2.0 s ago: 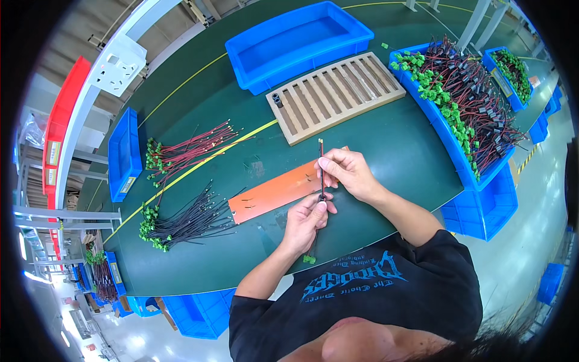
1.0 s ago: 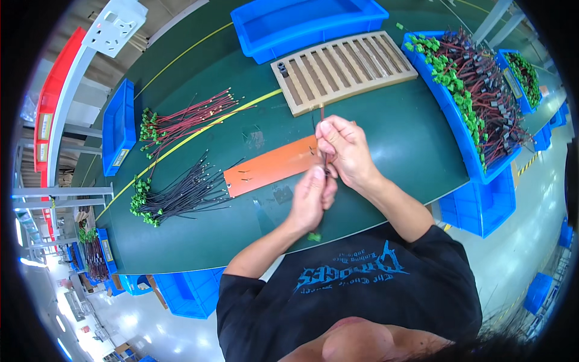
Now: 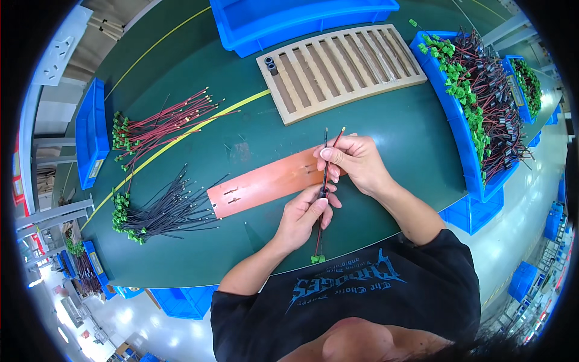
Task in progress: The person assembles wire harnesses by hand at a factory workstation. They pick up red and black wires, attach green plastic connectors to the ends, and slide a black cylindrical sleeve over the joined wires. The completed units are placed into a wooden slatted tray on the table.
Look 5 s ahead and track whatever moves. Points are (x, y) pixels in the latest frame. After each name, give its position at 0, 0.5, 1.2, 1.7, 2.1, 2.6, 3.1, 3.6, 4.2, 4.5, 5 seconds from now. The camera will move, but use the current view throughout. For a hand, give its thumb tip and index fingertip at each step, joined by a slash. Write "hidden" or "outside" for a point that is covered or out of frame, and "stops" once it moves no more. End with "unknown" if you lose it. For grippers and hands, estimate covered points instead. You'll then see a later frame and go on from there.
red and black wire harness with sleeve and green connectors: (324, 192) (341, 182) (487, 74) hidden hidden hidden hidden hidden hidden hidden hidden
black cylindrical sleeve: (273, 70) (273, 70) (273, 70) (275, 64) stops
red wire with green connector: hidden hidden hidden hidden hidden hidden (162, 135) (127, 147) (153, 202) (165, 203) (193, 195)
black wire with green connector: hidden hidden hidden hidden hidden hidden hidden hidden hidden (169, 204) (139, 215)
left hand: (324, 199)/(333, 188) (321, 211)/(316, 182) (326, 212)/(325, 208) (323, 210)/(322, 204) (157, 194)/(159, 183) (159, 154)/(159, 146) (152, 142)/(149, 136) (103, 138)/(105, 136) (147, 209)/(145, 203) (159, 210)/(157, 204) (120, 218)/(116, 212)
right hand: (323, 149)/(316, 156) (340, 164)/(336, 181) (496, 72)/(498, 70) (276, 66)/(288, 59) (274, 57)/(281, 50) (273, 62)/(280, 57) stops

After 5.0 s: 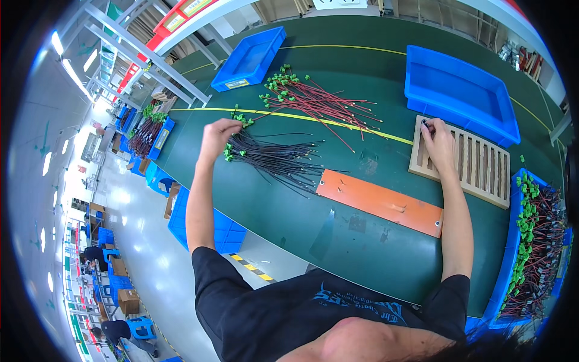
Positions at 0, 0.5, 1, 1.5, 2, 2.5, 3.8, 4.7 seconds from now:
black cylindrical sleeve: (430, 129) (430, 159) (426, 206) (429, 203) (416, 211) (395, 208) (376, 192) (378, 188)
red wire with green connector: (308, 164) (352, 181) (405, 203) (412, 207) (319, 191) (425, 206) (391, 201) (396, 197)
black wire with green connector: (252, 140) (278, 161) (319, 194) (316, 204) (315, 205) (414, 210) (396, 200) (394, 194)
left hand: (236, 127)/(237, 121) (258, 91)/(265, 92) (399, 207)/(397, 207) (409, 209)/(410, 210) (405, 217)/(410, 195) (379, 212)/(379, 214) (331, 185)/(334, 162) (329, 191)/(336, 172)
right hand: (424, 126)/(429, 126) (443, 120)/(442, 115) (420, 211)/(427, 188) (434, 206)/(429, 192) (416, 216)/(415, 198) (394, 213)/(391, 203) (374, 195)/(370, 190) (377, 191)/(373, 185)

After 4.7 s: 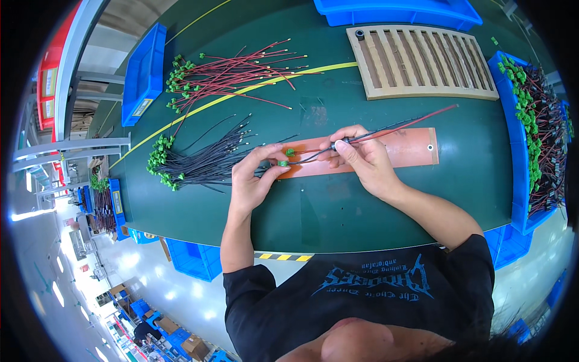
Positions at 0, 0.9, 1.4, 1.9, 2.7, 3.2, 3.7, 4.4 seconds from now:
black cylindrical sleeve: (339, 145) (341, 144) (346, 144) (347, 151) (347, 162) (377, 130) (366, 127) (376, 130)
red wire with green connector: (366, 138) (365, 137) (376, 127) (359, 133) (330, 144) (356, 118) (363, 121) (371, 137)
black wire with green connector: (362, 137) (358, 140) (366, 131) (351, 135) (327, 142) (365, 109) (366, 113) (376, 139)
left hand: (285, 169)/(281, 146) (291, 165)/(284, 143) (286, 161)/(286, 143) (312, 128)/(312, 126) (334, 126)/(335, 114) (339, 126)/(339, 120) (343, 130)/(342, 124) (350, 144)/(353, 144)
right hand: (339, 144)/(332, 139) (339, 147)/(332, 142) (347, 137)/(328, 130) (339, 135)/(335, 145) (337, 168)/(333, 155) (372, 134)/(371, 127) (374, 131)/(373, 123) (377, 133)/(382, 122)

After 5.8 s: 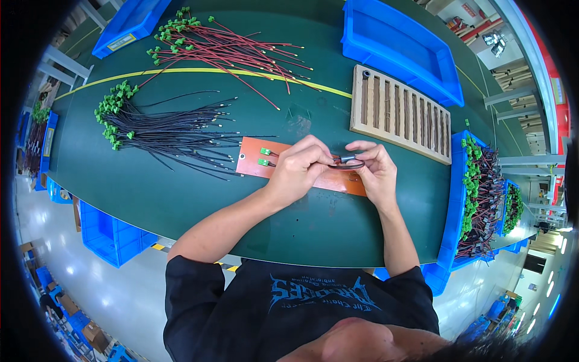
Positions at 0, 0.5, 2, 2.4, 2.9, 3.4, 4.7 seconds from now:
black cylindrical sleeve: (346, 157) (345, 159) (339, 162) (339, 164) (339, 165) (347, 167) (353, 174)
red wire with green connector: (344, 167) (338, 158) (350, 178) (345, 182) (366, 160) (365, 166) (358, 170)
black wire with green connector: (350, 168) (349, 162) (344, 180) (341, 184) (360, 161) (364, 168) (359, 173)
left hand: (323, 164)/(325, 163) (329, 160)/(324, 157) (323, 169)/(328, 171) (321, 168)/(326, 171) (331, 170)/(332, 163) (347, 168)/(347, 168) (345, 175)/(342, 176)
right hand: (352, 161)/(359, 158) (350, 166)/(357, 159) (351, 161)/(357, 157) (359, 159)/(353, 156) (393, 158)/(396, 157) (375, 173)/(376, 168) (370, 167)/(356, 162)

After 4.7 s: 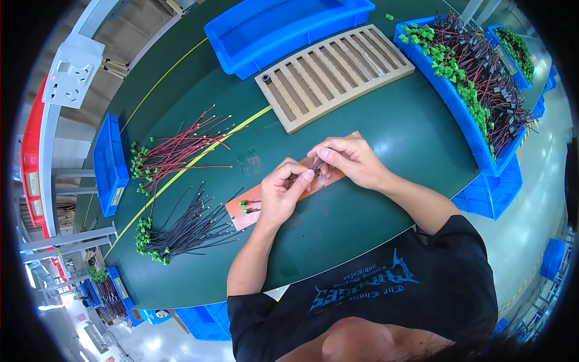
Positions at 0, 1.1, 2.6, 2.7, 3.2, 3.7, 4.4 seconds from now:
red wire with green connector: (317, 162) (318, 168) (322, 169) (324, 167) (314, 174) (325, 164) (323, 164)
black wire with green connector: (319, 164) (321, 166) (325, 166) (326, 165) (297, 183) (327, 161) (326, 162)
left hand: (310, 175)/(310, 176) (301, 183)/(297, 178) (311, 183)/(304, 175) (312, 180)/(306, 171) (330, 166)/(328, 167) (326, 150)/(323, 153) (308, 178)/(308, 169)
right hand: (321, 153)/(310, 157) (330, 159)/(338, 158) (337, 158)/(348, 157) (339, 157)/(350, 157) (337, 162)/(346, 161) (340, 148)/(348, 149) (337, 153)/(342, 153)

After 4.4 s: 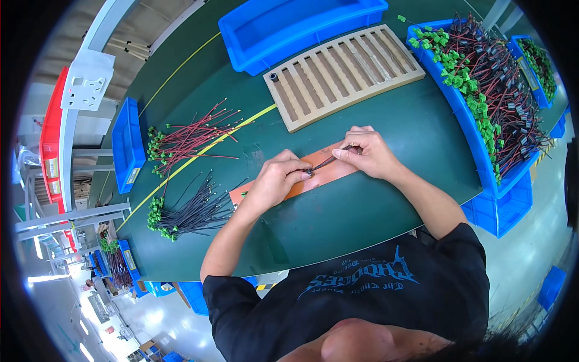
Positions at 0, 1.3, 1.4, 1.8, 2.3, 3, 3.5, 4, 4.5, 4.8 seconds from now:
black cylindrical sleeve: (308, 171) (289, 144) (290, 150) (446, 81) hidden hidden hidden hidden hidden hidden
red wire with green connector: (322, 164) (289, 133) (287, 138) (419, 111) hidden hidden hidden hidden hidden hidden
black wire with green connector: (325, 162) (291, 137) (288, 142) (416, 122) hidden hidden hidden hidden hidden hidden
red wire with green connector: hidden hidden hidden hidden hidden hidden (197, 125) (168, 146) (185, 221) (179, 228)
left hand: (306, 176)/(308, 166) (294, 151)/(297, 128) (295, 153)/(303, 138) (332, 201)/(329, 178) (336, 200)/(335, 190) (307, 203)/(307, 196) (187, 131)/(191, 122) (152, 158)/(153, 154) (180, 228)/(179, 223) (169, 233)/(169, 232)
right hand: (335, 155)/(341, 155) (277, 92)/(273, 108) (279, 112)/(275, 119) (454, 59)/(439, 69) (479, 27)/(489, 34) (279, 73)/(281, 64) (274, 66)/(282, 61) (274, 72)/(281, 67) (272, 73)/(279, 66) (272, 71)/(277, 65)

